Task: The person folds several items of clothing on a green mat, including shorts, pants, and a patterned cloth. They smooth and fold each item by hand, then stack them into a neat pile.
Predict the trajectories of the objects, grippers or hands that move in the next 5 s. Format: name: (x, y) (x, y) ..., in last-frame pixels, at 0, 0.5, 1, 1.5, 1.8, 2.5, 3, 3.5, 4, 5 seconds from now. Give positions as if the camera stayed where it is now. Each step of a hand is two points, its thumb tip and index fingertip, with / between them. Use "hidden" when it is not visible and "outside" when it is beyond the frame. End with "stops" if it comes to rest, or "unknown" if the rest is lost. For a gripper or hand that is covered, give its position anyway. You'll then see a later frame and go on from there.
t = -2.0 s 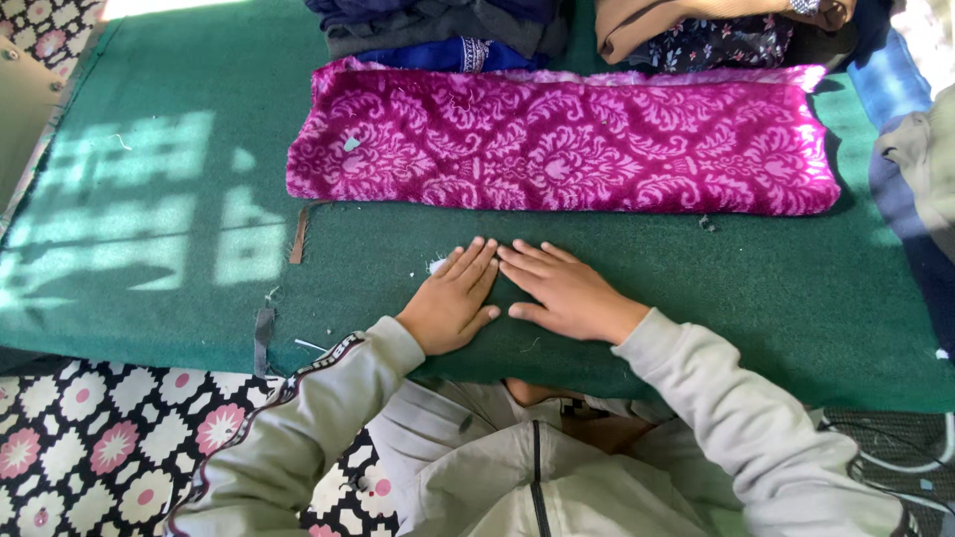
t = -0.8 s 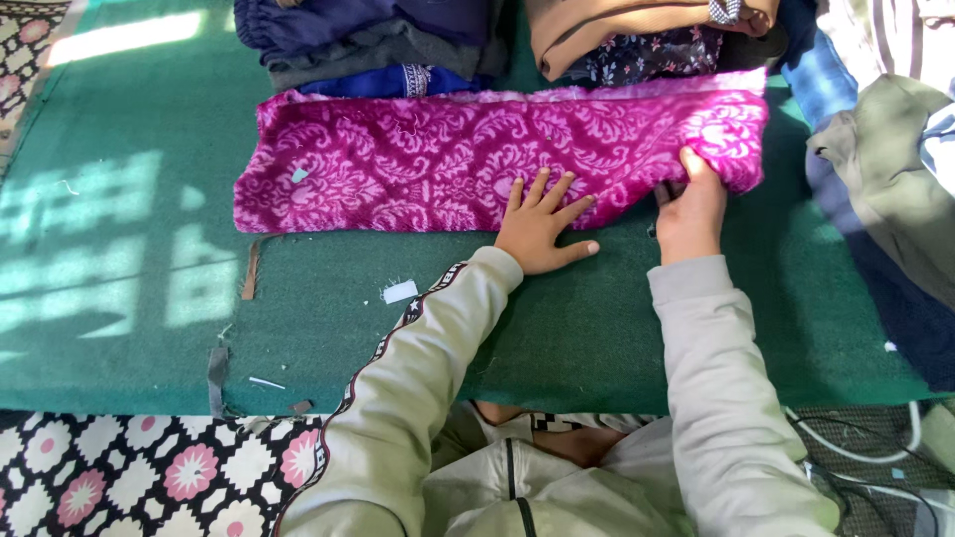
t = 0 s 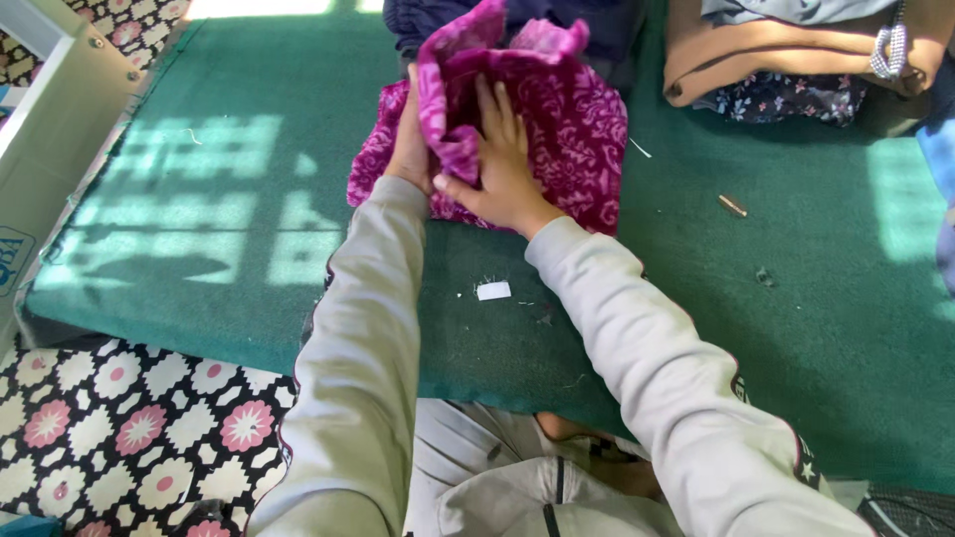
magenta patterned fleece cloth: (500, 134) (491, 150) (488, 153) (521, 176) (570, 189) (561, 176) (526, 168) (523, 166) (513, 182) (622, 193)
left hand: (410, 66)/(468, 65) (389, 154)/(383, 145) (397, 160)/(365, 147) (429, 196)/(381, 152) (540, 173)/(523, 116) (579, 223)/(587, 171) (443, 130)/(478, 147) (481, 166)/(457, 121) (510, 170)/(500, 130) (558, 179)/(556, 159)
right hand: (439, 182)/(467, 113) (425, 235)/(429, 194) (565, 181)/(616, 128) (626, 188)/(644, 152) (678, 199)/(697, 163) (612, 152)/(633, 98) (458, 209)/(473, 137) (519, 210)/(529, 164) (515, 176)/(520, 139) (678, 238)/(681, 172)

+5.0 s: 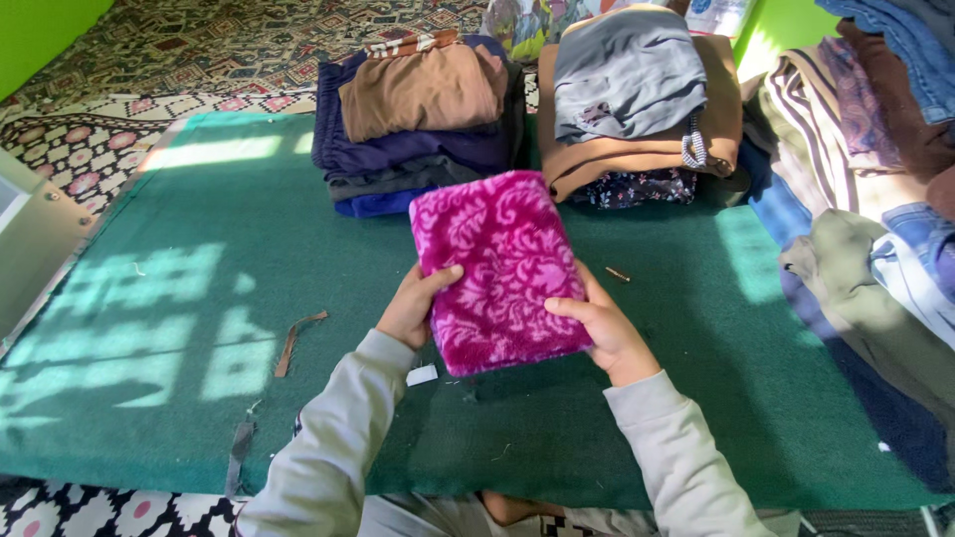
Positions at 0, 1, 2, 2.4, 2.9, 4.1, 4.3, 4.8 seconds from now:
magenta patterned fleece cloth: (500, 272) (654, 26) (733, 12) stops
tan shorts with printed waistband: (424, 90) (424, 90) (424, 90) (424, 90) (424, 90) (424, 90) (424, 90) (441, 105)
left hand: (456, 267)/(459, 252) (614, 55)/(596, 25) (589, 200)/(529, 125) (535, 211)/(460, 139) (534, 144)/(486, 83) (520, 23)/outside (471, 149)/(445, 98) (350, 392)/(340, 353)
right hand: (550, 302)/(552, 252) (659, 64)/(685, 36) (612, 192)/(703, 147) (563, 223)/(653, 169) (534, 119)/(585, 62) (528, 42)/outside (509, 52)/(546, 2) (472, 98)/(522, 44)

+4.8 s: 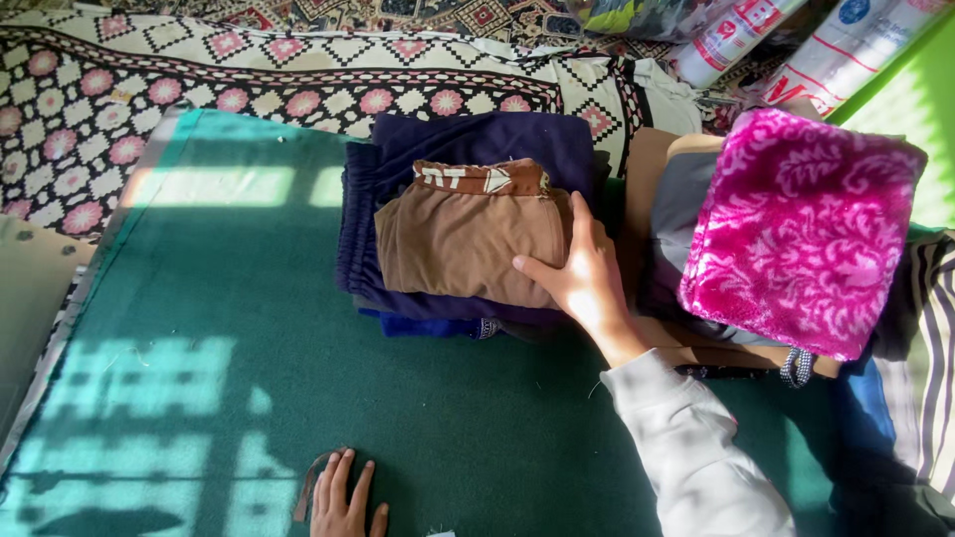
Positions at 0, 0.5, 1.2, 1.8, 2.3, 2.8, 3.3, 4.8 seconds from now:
tan shorts with printed waistband: (475, 236) (536, 253) (633, 224) (560, 223) (658, 1) outside outside outside
small dark gray folded garment: hidden (420, 229) (463, 163) (510, 88) stops
left hand: (382, 505)/(367, 464) (393, 520)/(381, 474) (560, 229)/(581, 233) (485, 194)/(513, 208) outside unknown
right hand: (519, 259)/(580, 192) (595, 281)/(607, 238) (761, 221)/(753, 136) (636, 211)/(632, 154) outside/(795, 12) outside outside outside

